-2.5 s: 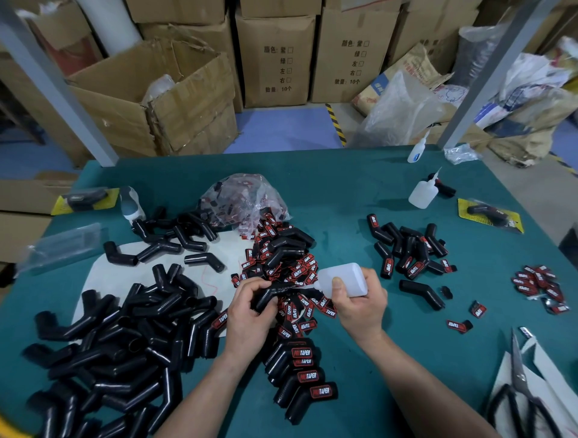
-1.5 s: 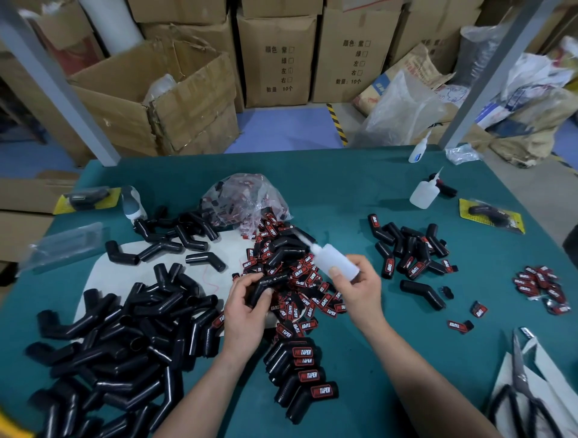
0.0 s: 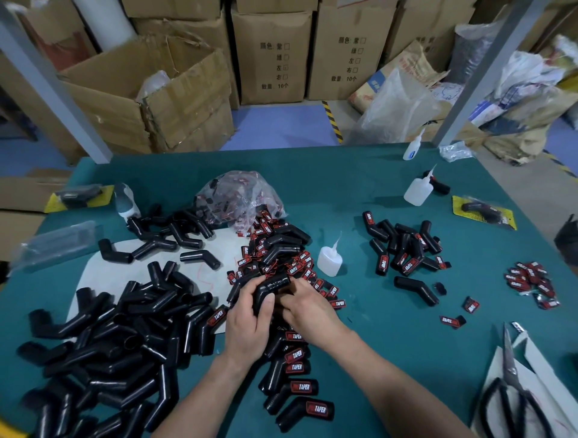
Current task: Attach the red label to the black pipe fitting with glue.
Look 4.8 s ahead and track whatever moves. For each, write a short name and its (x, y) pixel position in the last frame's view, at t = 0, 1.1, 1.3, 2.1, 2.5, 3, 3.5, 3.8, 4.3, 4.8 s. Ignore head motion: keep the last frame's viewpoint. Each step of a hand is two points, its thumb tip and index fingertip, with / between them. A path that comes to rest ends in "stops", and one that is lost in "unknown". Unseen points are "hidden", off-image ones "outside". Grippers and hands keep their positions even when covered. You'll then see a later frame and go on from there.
red TAPER label: hidden (307, 271) (306, 272) (299, 280) (290, 284) (286, 289) stops
left hand: (267, 295)/(263, 278) (275, 295)/(269, 276) (275, 295)/(268, 276) (274, 295)/(270, 275) (277, 295)/(273, 276) stops
right hand: (283, 303)/(282, 301) (314, 272)/(311, 267) (313, 274)/(312, 268) (304, 278)/(303, 279) (297, 281)/(292, 277) (293, 287)/(291, 284) stops

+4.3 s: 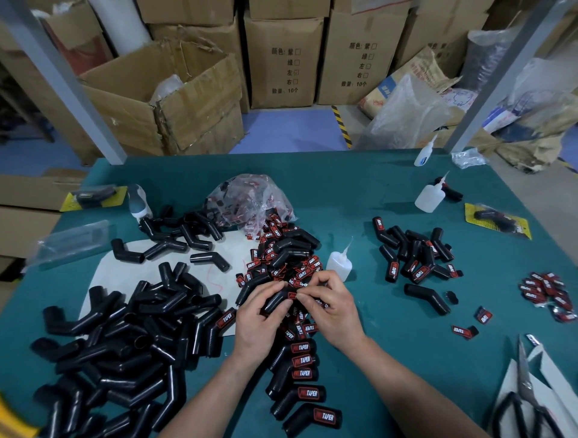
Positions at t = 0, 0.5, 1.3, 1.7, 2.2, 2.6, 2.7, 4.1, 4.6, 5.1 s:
left hand: (288, 301)/(285, 281) (289, 300)/(286, 281) (279, 294)/(274, 280) (284, 299)/(280, 284) (283, 300)/(279, 287) (284, 302)/(282, 288) (285, 303)/(282, 289) (287, 304)/(284, 293) (291, 305)/(288, 290) (291, 308)/(290, 287)
right hand: (301, 292)/(298, 289) (300, 290)/(298, 288) (312, 281)/(308, 280) (291, 300)/(300, 316) (297, 294)/(297, 311) (292, 300)/(293, 310) (293, 298)/(294, 310) (293, 301)/(294, 314) (294, 301)/(294, 308) (293, 303)/(292, 308)

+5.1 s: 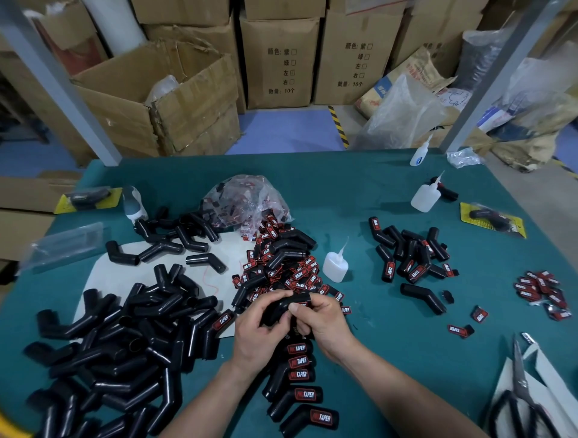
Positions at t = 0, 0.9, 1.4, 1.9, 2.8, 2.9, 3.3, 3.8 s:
left hand: (288, 309)/(286, 288) (283, 304)/(278, 287) (286, 305)/(286, 296) (283, 304)/(279, 298) stops
right hand: (289, 305)/(288, 309) (293, 297)/(293, 304) (292, 301)/(294, 309) (292, 300)/(289, 306) (292, 304)/(293, 311) (292, 304)/(293, 311) (294, 300)/(305, 318) (297, 296)/(308, 316)

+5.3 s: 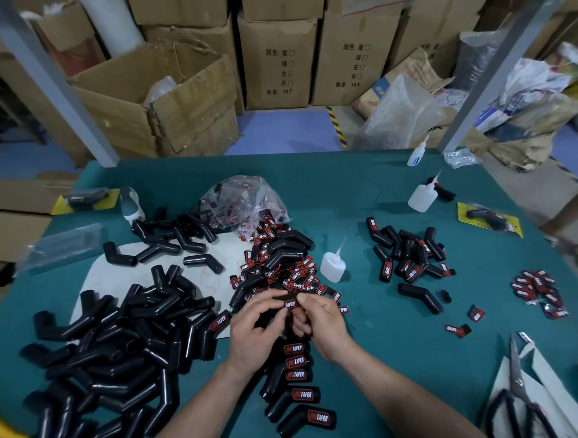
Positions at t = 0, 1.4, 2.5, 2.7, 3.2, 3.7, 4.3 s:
right hand: (294, 295)/(295, 315) (286, 304)/(290, 313) (290, 304)/(288, 307) (287, 305)/(292, 316) (286, 304)/(289, 317) (295, 296)/(299, 307) (290, 302)/(287, 303)

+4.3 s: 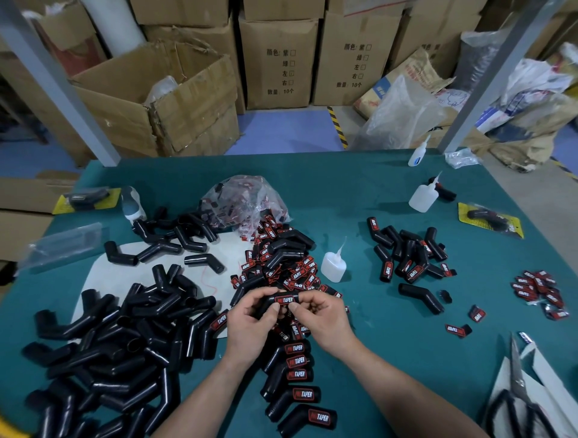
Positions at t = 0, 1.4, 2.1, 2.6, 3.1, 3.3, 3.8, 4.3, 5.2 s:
black angled pipe fitting: (275, 300) (276, 301) (277, 301) (279, 303) (276, 303) (277, 302) (283, 306) (284, 307) (277, 302)
left hand: (274, 308)/(274, 291) (279, 309)/(277, 291) (276, 300)/(278, 290) (281, 306)/(281, 295) (278, 306)/(277, 298) (278, 305)/(276, 296) (286, 312)/(283, 299) (288, 314)/(281, 297) (279, 306)/(272, 293)
right hand: (291, 302)/(287, 303) (292, 300)/(291, 309) (291, 301)/(290, 305) (302, 293)/(301, 317) (295, 298)/(293, 303) (295, 297)/(293, 297) (293, 300)/(295, 317) (288, 308)/(286, 311) (295, 299)/(293, 299)

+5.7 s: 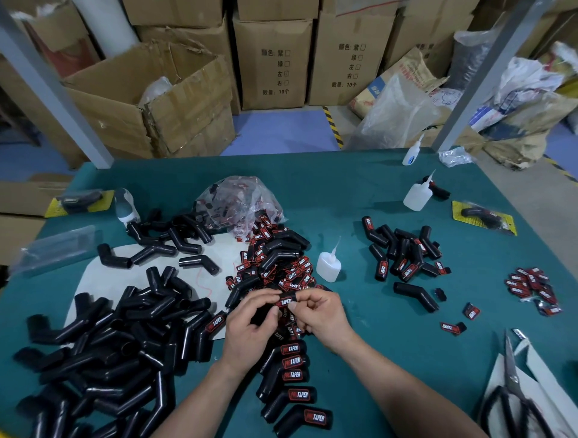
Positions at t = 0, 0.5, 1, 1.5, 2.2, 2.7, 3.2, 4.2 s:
black angled pipe fitting: (275, 303) (276, 306) (270, 300) (286, 379) (292, 385) stops
red TAPER label: (286, 302) (284, 306) (280, 299) (298, 368) (303, 377) stops
black angled pipe fitting: (238, 287) (238, 287) (238, 287) (238, 287) (249, 284) (270, 303) (275, 291) (274, 284)
left hand: (274, 304)/(277, 294) (279, 308)/(278, 293) (272, 304)/(268, 295) (246, 296)/(256, 292) (246, 298)/(239, 277) (272, 306)/(266, 296) (251, 315)/(242, 294) (206, 312)/(213, 295)
right hand: (289, 301)/(287, 302) (287, 300)/(287, 313) (288, 299)/(291, 292) (292, 379)/(286, 362) (276, 311)/(278, 302) (284, 303)/(286, 280) (286, 301)/(293, 291) (284, 301)/(285, 288)

